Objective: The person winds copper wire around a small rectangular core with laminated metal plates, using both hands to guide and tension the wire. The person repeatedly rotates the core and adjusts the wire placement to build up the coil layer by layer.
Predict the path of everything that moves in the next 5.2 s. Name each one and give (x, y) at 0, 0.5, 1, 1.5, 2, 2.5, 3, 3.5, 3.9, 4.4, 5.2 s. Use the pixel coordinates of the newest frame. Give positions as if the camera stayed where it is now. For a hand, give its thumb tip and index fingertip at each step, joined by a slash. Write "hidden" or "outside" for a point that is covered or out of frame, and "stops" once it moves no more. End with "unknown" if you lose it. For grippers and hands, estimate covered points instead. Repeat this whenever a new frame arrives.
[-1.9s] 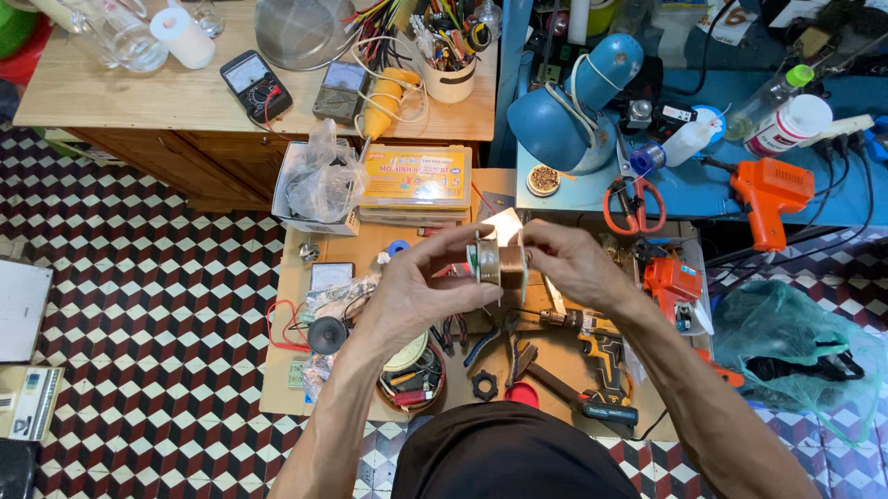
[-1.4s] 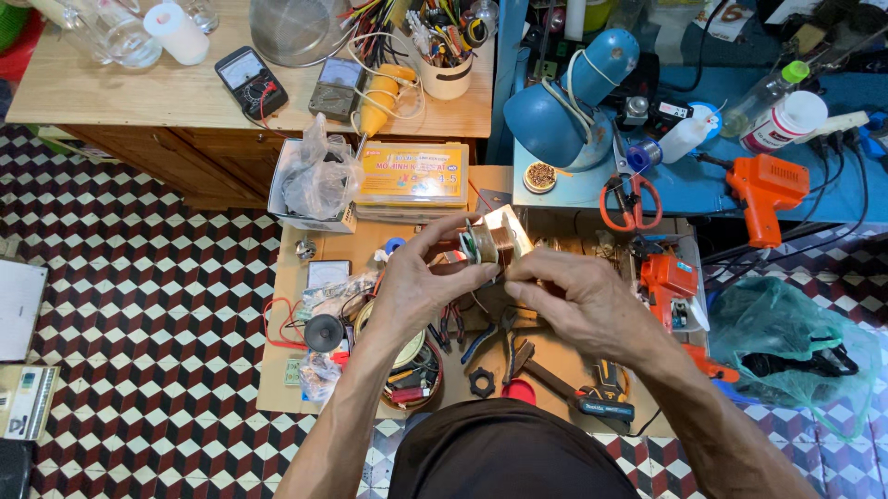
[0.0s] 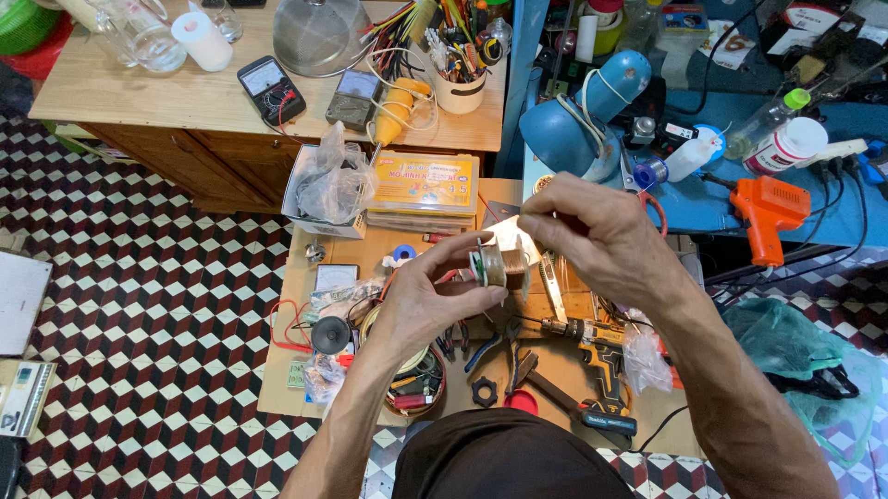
small bobbin core with copper coil: (501, 266) (499, 259) (491, 245) (505, 272) (499, 256) (487, 245) (498, 271) (510, 274) (497, 247) (491, 264) (482, 245)
thin copper wire strand: (519, 233) (523, 245) (509, 297) (520, 243) (522, 247) (506, 294) (515, 235) (512, 243) (507, 301) (511, 253) (498, 306)
left hand: (497, 299)/(487, 236) (494, 291)/(485, 225) (491, 271)/(477, 218) (502, 303)/(492, 244) (495, 288)/(486, 227) (488, 269)/(474, 219) (497, 297)/(486, 237) (499, 305)/(495, 241) (495, 273)/(482, 219) (495, 286)/(482, 231) (480, 267)/(469, 218)
right hand: (529, 226)/(531, 225) (515, 260)/(507, 259) (523, 313)/(524, 308) (529, 240)/(525, 235) (522, 254)/(514, 249) (520, 308)/(520, 301) (527, 229)/(523, 224) (517, 239)/(506, 236) (518, 314)/(516, 310) (528, 261)/(525, 254) (511, 314)/(512, 309)

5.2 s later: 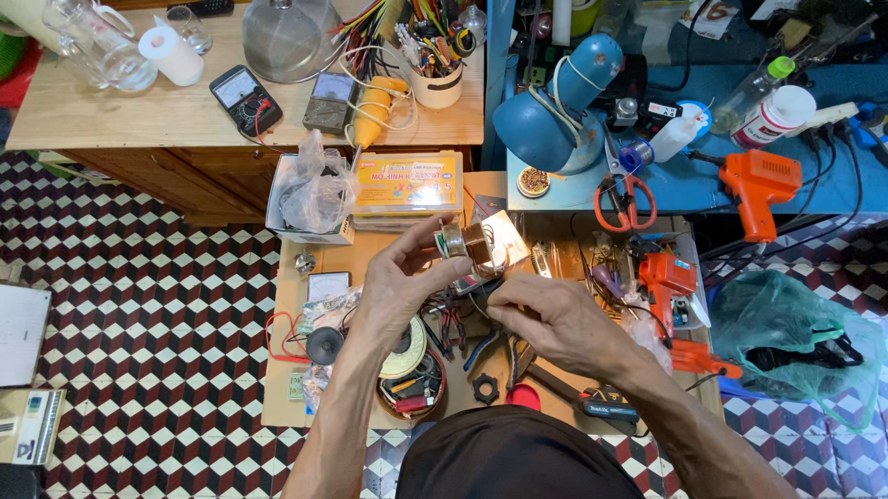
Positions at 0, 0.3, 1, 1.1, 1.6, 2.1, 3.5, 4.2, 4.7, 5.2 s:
small bobbin core with copper coil: (465, 244) (478, 277) (471, 261) (466, 256) (464, 289) (477, 305) (431, 386) (437, 407) (452, 403) (464, 425)
thin copper wire strand: (486, 305) (480, 236) (493, 286) (496, 292) (493, 322) (502, 324) (518, 337) (472, 372) (480, 368) (492, 360)
left hand: (464, 267)/(450, 217) (473, 304)/(459, 244) (485, 285)/(458, 238) (475, 286)/(442, 241) (457, 310)/(431, 262) (473, 313)/(462, 274) (427, 385)/(435, 368) (441, 410)/(445, 391) (451, 407)/(455, 390) (462, 426)/(471, 400)
right hand: (499, 312)/(501, 307) (489, 234)/(481, 230) (506, 296)/(503, 283) (506, 307)/(505, 296) (505, 332)/(502, 323) (512, 329)/(509, 324) (576, 328)/(560, 326) (486, 367)/(475, 368) (494, 365)/(486, 367) (500, 353)/(492, 355)

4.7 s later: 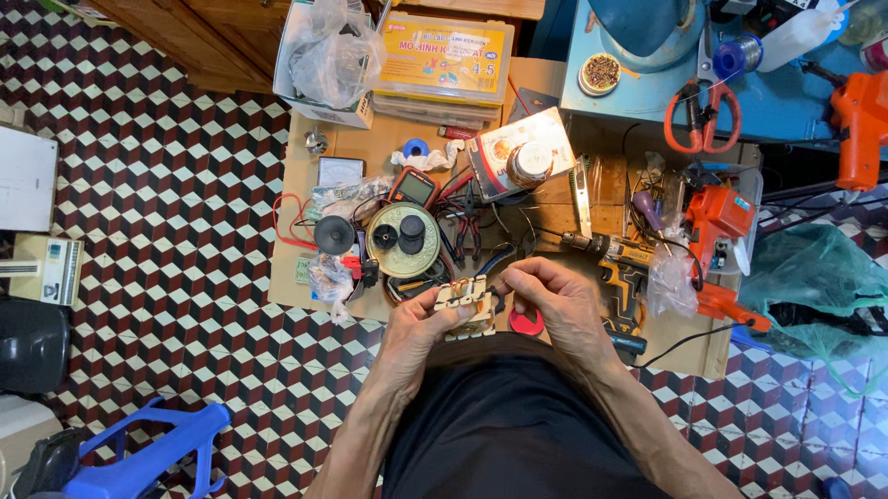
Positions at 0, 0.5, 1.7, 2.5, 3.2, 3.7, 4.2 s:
small bobbin core with copper coil: (465, 308) (476, 330) (449, 403) (477, 396) (474, 367) (469, 345) (474, 308)
thin copper wire strand: (499, 277) (513, 271) (517, 365) (544, 371) (506, 373) (506, 346) (523, 326)
left hand: (464, 311)/(469, 296) (475, 331)/(486, 307) (451, 416)/(448, 389) (485, 405)/(479, 383) (475, 387)/(479, 348) (465, 347)/(480, 321) (458, 326)/(457, 273)
right hand: (515, 276)/(505, 277) (523, 265)/(514, 266) (565, 329)/(557, 335) (576, 364)/(567, 365) (511, 384)/(509, 338) (522, 360)/(519, 342) (540, 344)/(530, 340)

